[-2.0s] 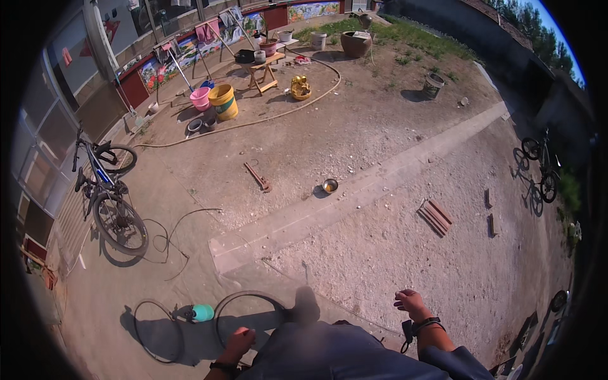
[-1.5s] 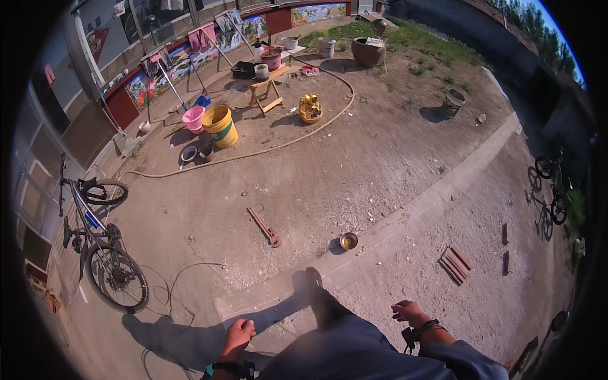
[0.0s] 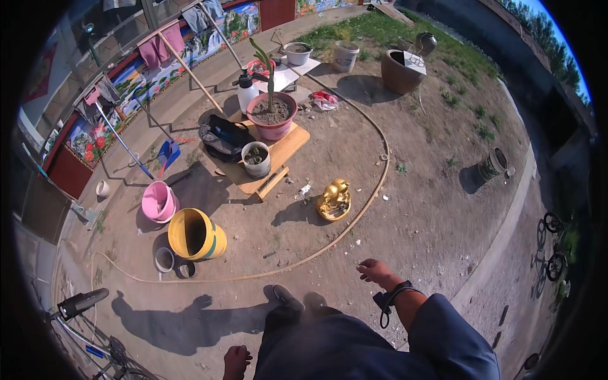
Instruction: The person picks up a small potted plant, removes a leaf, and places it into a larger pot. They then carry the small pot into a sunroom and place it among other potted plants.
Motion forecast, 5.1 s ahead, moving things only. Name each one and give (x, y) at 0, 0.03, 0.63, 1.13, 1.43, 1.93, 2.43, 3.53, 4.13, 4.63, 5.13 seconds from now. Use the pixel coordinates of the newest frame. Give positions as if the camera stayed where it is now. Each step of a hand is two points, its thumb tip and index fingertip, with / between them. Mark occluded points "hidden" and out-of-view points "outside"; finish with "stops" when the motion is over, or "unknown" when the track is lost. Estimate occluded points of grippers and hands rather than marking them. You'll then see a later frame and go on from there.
small white pot with seedlings: (256, 159) (256, 159) (256, 159) (256, 159) (258, 160) (259, 162) (247, 157) (215, 139) (197, 145) (193, 150) (191, 153)
left hand: (243, 347)/(244, 350) (241, 346)/(242, 349) (210, 307)/(213, 311) (217, 243)/(218, 250) (240, 194)/(236, 194) (250, 174)/(247, 174) (240, 175)/(240, 173) (206, 138)/(198, 154) (179, 144)/(194, 159) (167, 159)/(191, 163) (167, 160)/(190, 164)
right hand: (357, 268)/(359, 268) (353, 261)/(354, 261) (285, 195)/(293, 190) (275, 167)/(282, 167) (271, 163)/(276, 164) (274, 168)/(276, 165) (263, 158)/(268, 159) (234, 146)/(224, 155) (226, 143)/(218, 154) (219, 145)/(211, 151) (216, 154)/(211, 155)

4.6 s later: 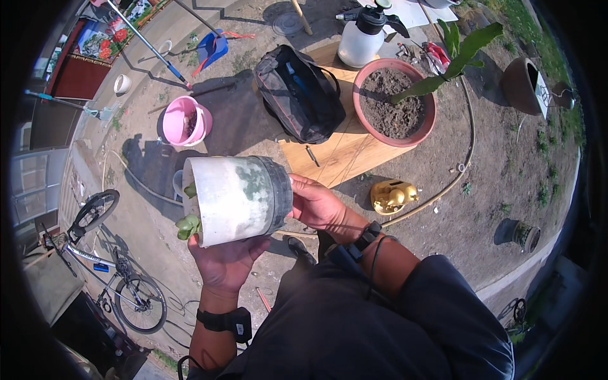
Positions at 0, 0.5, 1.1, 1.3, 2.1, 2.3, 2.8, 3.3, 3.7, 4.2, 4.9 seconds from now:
small white pot with seedlings: (237, 199) (233, 207) (215, 222) (219, 223) (222, 221) (221, 220) (221, 222) (222, 226) (223, 225) stops
left hand: (187, 231)/(232, 202) (189, 243)/(230, 210) (211, 251)/(209, 226) (217, 249)/(210, 224) (224, 247)/(213, 218) (223, 247)/(212, 218) (223, 248)/(212, 219) (225, 249)/(212, 220) (226, 248)/(213, 220) (226, 247)/(213, 219) (226, 249)/(217, 223)
right hand: (289, 178)/(271, 180) (279, 192)/(268, 184) (285, 200)/(279, 191) (265, 239)/(254, 218) (262, 223)/(248, 221) (259, 222)/(247, 218) (260, 226)/(246, 219) (252, 236)/(240, 225) (252, 240)/(242, 230) (252, 238)/(242, 229) (274, 198)/(270, 186)

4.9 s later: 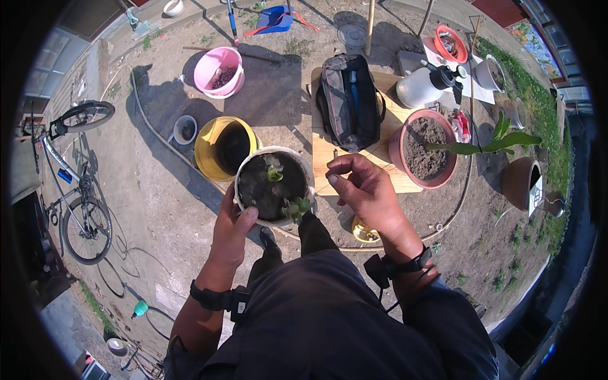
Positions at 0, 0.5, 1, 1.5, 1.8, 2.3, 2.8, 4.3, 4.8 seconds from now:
small white pot with seedlings: (274, 185) (272, 184) (263, 186) (258, 181) (259, 180) (263, 179) stops
left hand: (254, 209)/(242, 181) (245, 205)/(251, 188) (234, 200)/(246, 188) (228, 194)/(241, 184) (228, 191)/(241, 182) (234, 191)/(244, 181) (232, 190)/(246, 180) (232, 188)/(246, 179) (236, 192)/(248, 181)
right hand: (332, 180)/(330, 168) (346, 184)/(345, 175) (352, 198)/(352, 192) (441, 170)/(448, 169) (475, 158)/(485, 157) (494, 144)/(491, 144) (496, 145)/(491, 144) (493, 155)/(493, 150) (494, 151)/(494, 145)

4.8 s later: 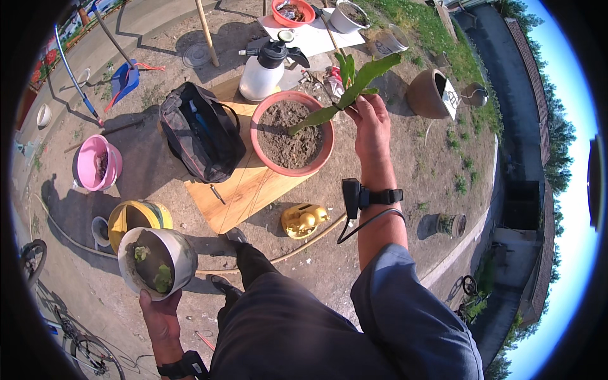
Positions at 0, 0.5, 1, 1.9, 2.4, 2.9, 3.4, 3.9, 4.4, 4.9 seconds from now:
narrow green leaf: (342, 68) (341, 69) (346, 67) (327, 79) (325, 90) (314, 93) (271, 128) (271, 128) (269, 126) (280, 129)
right hand: (359, 98)/(357, 91) (343, 86)/(341, 83) (347, 85)/(346, 83) (340, 88)/(343, 88) (337, 92)/(339, 92) (331, 96)/(333, 91) (348, 120)/(346, 107) (319, 163)/(317, 161) (266, 140)/(272, 136) (287, 141)/(290, 138)

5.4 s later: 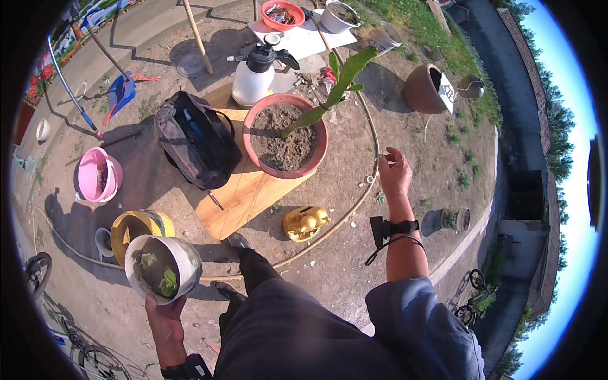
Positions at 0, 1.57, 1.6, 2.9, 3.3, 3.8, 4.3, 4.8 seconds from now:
right hand: (382, 157)/(388, 150) (344, 89)/(344, 84) (344, 87)/(343, 84) (325, 114)/(329, 104) (323, 108)/(323, 105) (329, 102)/(329, 99) stops

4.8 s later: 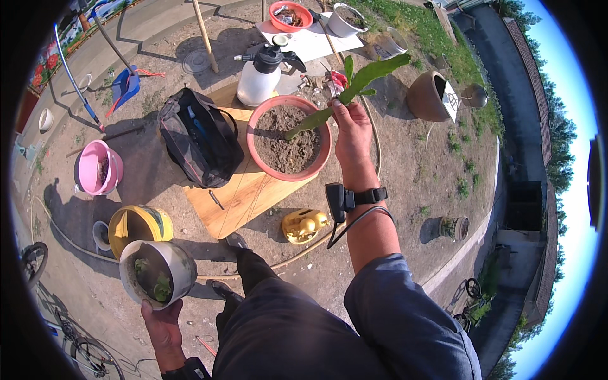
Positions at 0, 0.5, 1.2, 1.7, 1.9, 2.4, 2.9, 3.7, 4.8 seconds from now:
small white pot with seedlings: (158, 274) (158, 273) (148, 282) (147, 331) (149, 355) outside hidden hidden hidden
left hand: (141, 299)/(149, 281) (140, 299)/(149, 280) (133, 309)/(141, 291) (143, 355)/(147, 337) (152, 376)/(151, 362) outside unknown
right hand: (337, 104)/(337, 100) (333, 104)/(338, 98) (321, 184)/(324, 175) (258, 261)/(260, 251) (234, 272)/(237, 264) (150, 305)/(153, 295) (75, 303)/(78, 297) unknown

